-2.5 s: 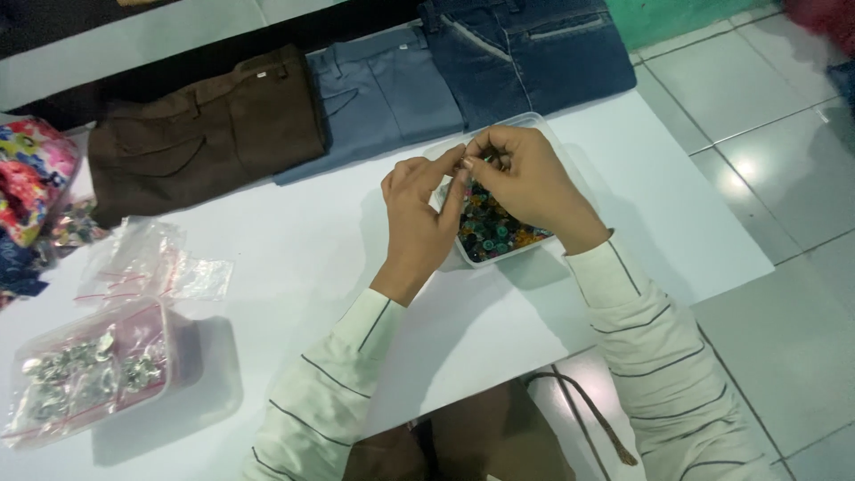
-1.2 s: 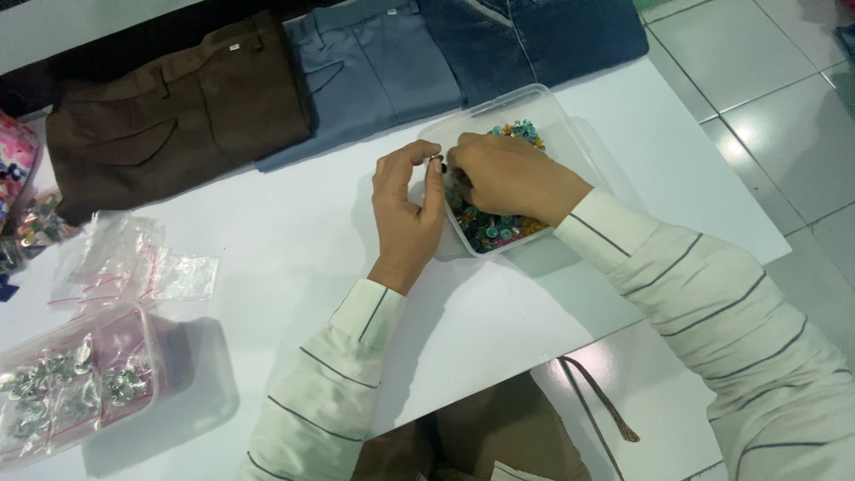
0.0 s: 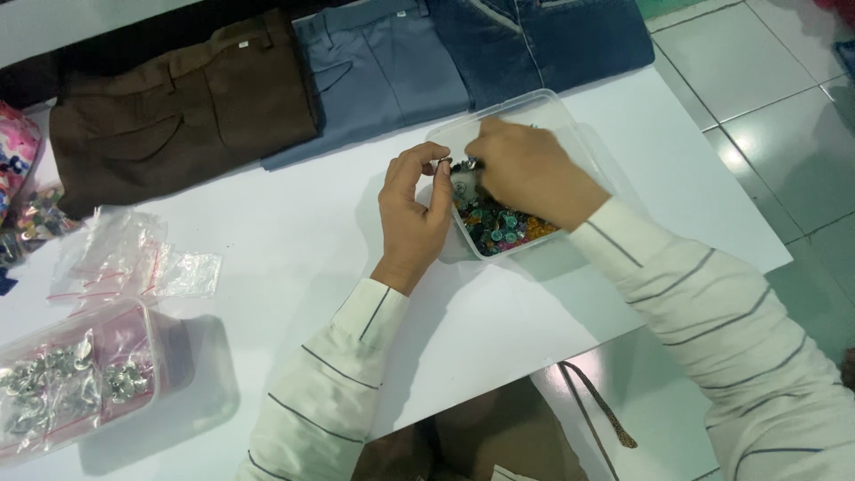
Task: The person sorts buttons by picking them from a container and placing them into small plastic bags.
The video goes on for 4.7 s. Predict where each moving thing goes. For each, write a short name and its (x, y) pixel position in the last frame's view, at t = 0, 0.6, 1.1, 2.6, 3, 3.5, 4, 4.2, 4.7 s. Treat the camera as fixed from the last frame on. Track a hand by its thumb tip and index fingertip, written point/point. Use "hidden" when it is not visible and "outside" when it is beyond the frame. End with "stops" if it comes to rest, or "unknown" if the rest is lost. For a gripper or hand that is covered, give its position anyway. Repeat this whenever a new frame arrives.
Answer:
silver metal button: (444, 160) (439, 161) (440, 163) (444, 160) (458, 161) (436, 176) (283, 239) (272, 247) (288, 247)
silver metal button: hidden hidden hidden (468, 162) (469, 162) (450, 167) (310, 225) (295, 236) (303, 240)
left hand: (440, 163)/(448, 153) (438, 164)/(445, 156) (437, 165)/(444, 155) (441, 164)/(448, 153) (455, 167)/(461, 152) (436, 182)/(440, 161) (298, 237)/(292, 226) (281, 246)/(281, 236) (289, 248)/(282, 225)
right hand: (491, 165)/(476, 163) (487, 177)/(478, 171) (483, 168)/(481, 174) (474, 164)/(468, 169) (473, 158)/(464, 166) (454, 168)/(446, 157) (319, 220)/(307, 215) (302, 232)/(296, 228) (314, 228)/(306, 221)

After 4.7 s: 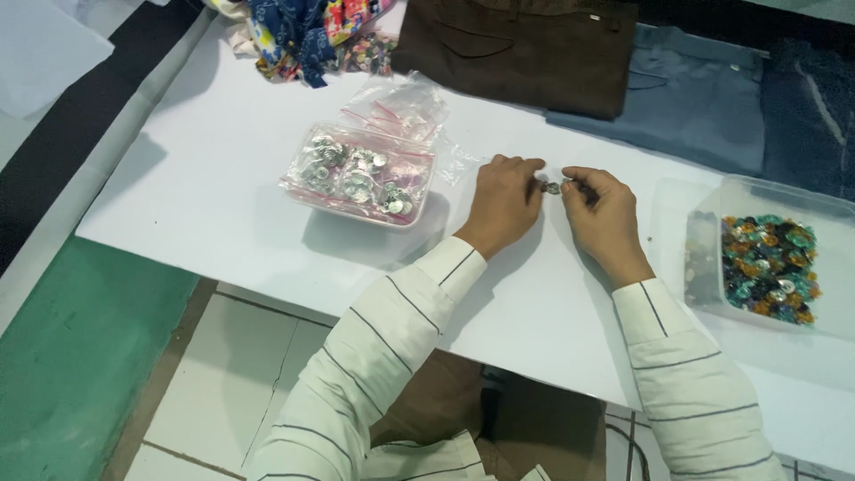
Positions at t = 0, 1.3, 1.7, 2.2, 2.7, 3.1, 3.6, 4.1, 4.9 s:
silver metal button: (554, 188) (575, 189) stops
left hand: (536, 187)/(542, 167) (752, 239)/(762, 237) (736, 217)/(751, 217) (737, 221)/(757, 224) (736, 221)/(755, 225) (762, 229)/(779, 222) (762, 229)/(777, 226) (766, 225)/(781, 222) (782, 217)/(797, 213)
right hand: (568, 185)/(564, 176) (785, 284)/(768, 275) (826, 253)/(795, 241) (799, 255)/(784, 247) (785, 254)/(769, 254) (807, 239)/(789, 239) (792, 258)/(778, 248) (769, 251)/(755, 236) (816, 235)/(800, 239)

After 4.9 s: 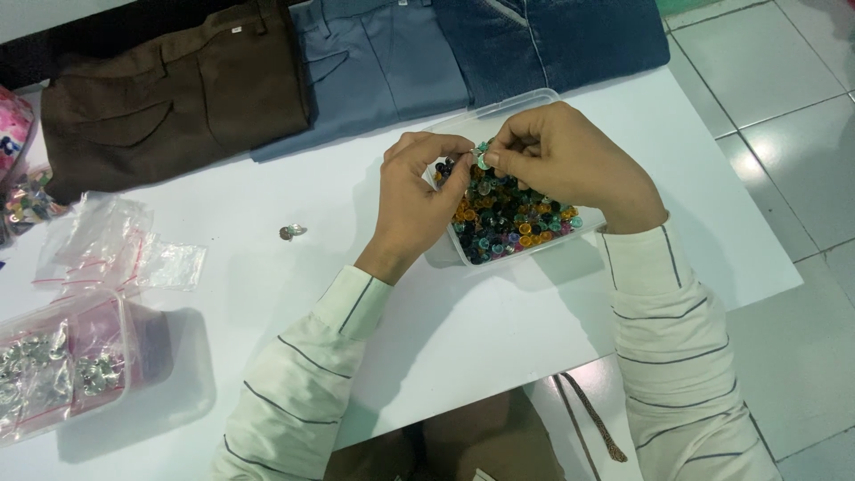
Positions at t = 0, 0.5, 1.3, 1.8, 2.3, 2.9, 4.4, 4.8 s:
silver metal button: (474, 151) (462, 151) (351, 242) (286, 247) (270, 242) hidden hidden hidden
silver metal button: (484, 160) (472, 158) (344, 251) (289, 250) (286, 248) (308, 265) (300, 244) (300, 244)
left hand: (465, 157)/(474, 147) (456, 154)/(461, 144) (352, 235)/(355, 226) (278, 261)/(279, 251) (265, 255)/(265, 237) (282, 267)/(286, 249) (448, 160)/(457, 147) (443, 160)/(450, 150)
right hand: (499, 159)/(495, 166) (482, 153)/(482, 166) (350, 261)/(342, 262) (300, 244)/(300, 249) (297, 244)/(302, 242) (321, 276)/(315, 264) (477, 153)/(467, 156) (474, 193)/(479, 191)

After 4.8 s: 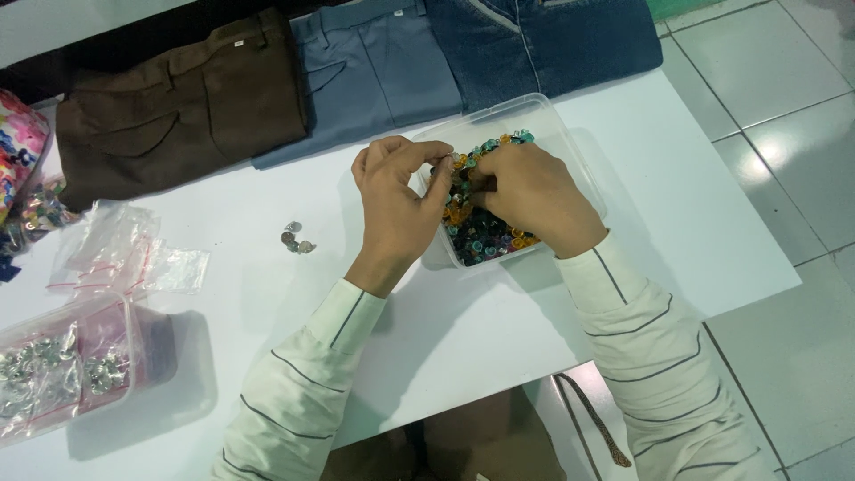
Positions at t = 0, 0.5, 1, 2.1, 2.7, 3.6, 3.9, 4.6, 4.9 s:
right hand: (477, 196)/(483, 194) (482, 177)/(471, 178) (506, 167)/(496, 159) (491, 172)/(483, 158) (480, 200)/(464, 188) (471, 216)/(468, 202) (470, 232)/(467, 210) (488, 205)/(474, 195) (508, 183)/(521, 193)

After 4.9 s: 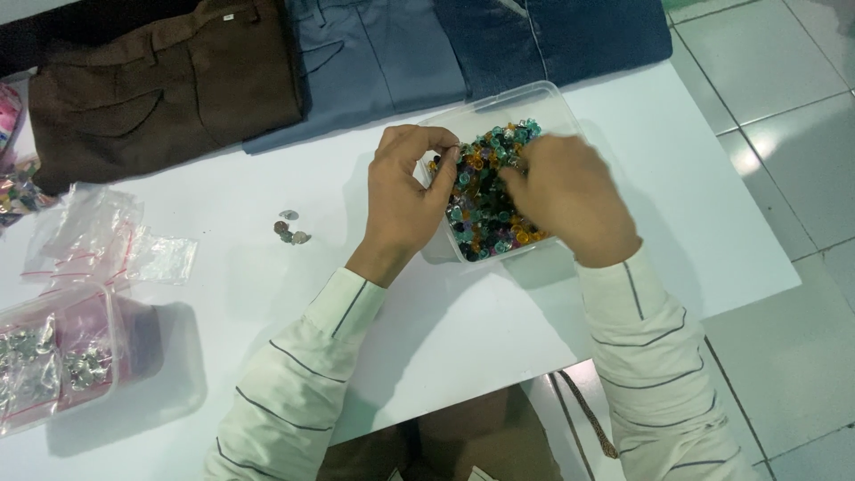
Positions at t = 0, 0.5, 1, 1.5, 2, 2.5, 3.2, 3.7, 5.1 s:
silver metal button: (457, 146) (459, 148) (459, 148) (459, 147) (457, 150) (458, 148) (457, 149) (460, 150) (423, 173)
silver metal button: hidden hidden hidden hidden hidden hidden hidden (480, 160) (434, 174)
left hand: (452, 150)/(458, 144) (454, 151)/(460, 145) (455, 151)/(461, 145) (455, 150)/(459, 145) (452, 153)/(460, 146) (453, 149)/(459, 144) (450, 150)/(456, 146) (452, 151)/(457, 147) (415, 180)/(414, 165)
right hand: (513, 175)/(526, 186) (472, 198)/(455, 183) (465, 205)/(458, 193) (472, 194)/(460, 194) (519, 157)/(520, 162) (455, 200)/(451, 190) (453, 212)/(468, 202) (488, 150)/(479, 156) (441, 185)/(425, 176)

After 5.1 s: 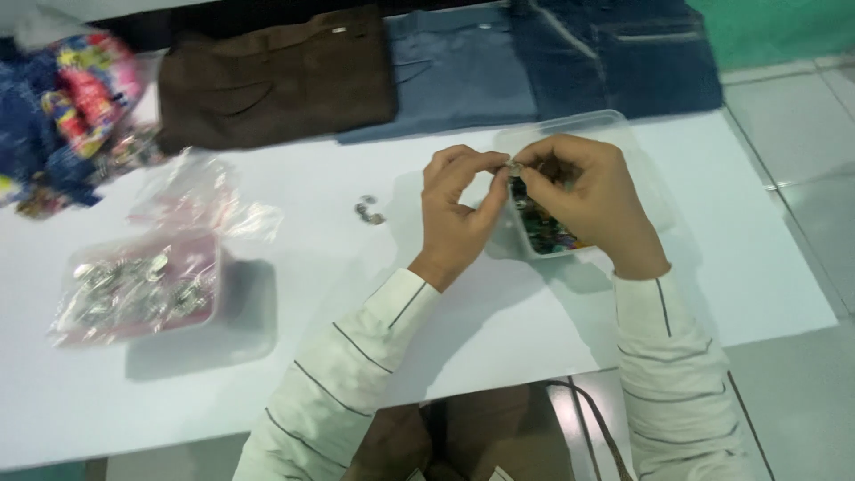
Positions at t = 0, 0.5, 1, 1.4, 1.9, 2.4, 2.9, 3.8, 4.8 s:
silver metal button: (509, 166) (372, 237) stops
silver metal button: (517, 168) (382, 237) stops
left hand: (504, 169)/(507, 156) (364, 247)/(365, 239) (371, 247)/(370, 238) (351, 236)/(354, 218) (352, 239)/(346, 211) (363, 245)/(359, 217) (365, 242)/(371, 207) (560, 184)/(561, 186) (530, 178)/(538, 169)
right hand: (526, 176)/(514, 166) (390, 239)/(380, 236) (387, 242)/(379, 237) (395, 229)/(381, 212) (391, 206)/(365, 187) (391, 221)/(368, 213) (404, 225)/(386, 203) (626, 183)/(621, 188) (589, 173)/(585, 181)

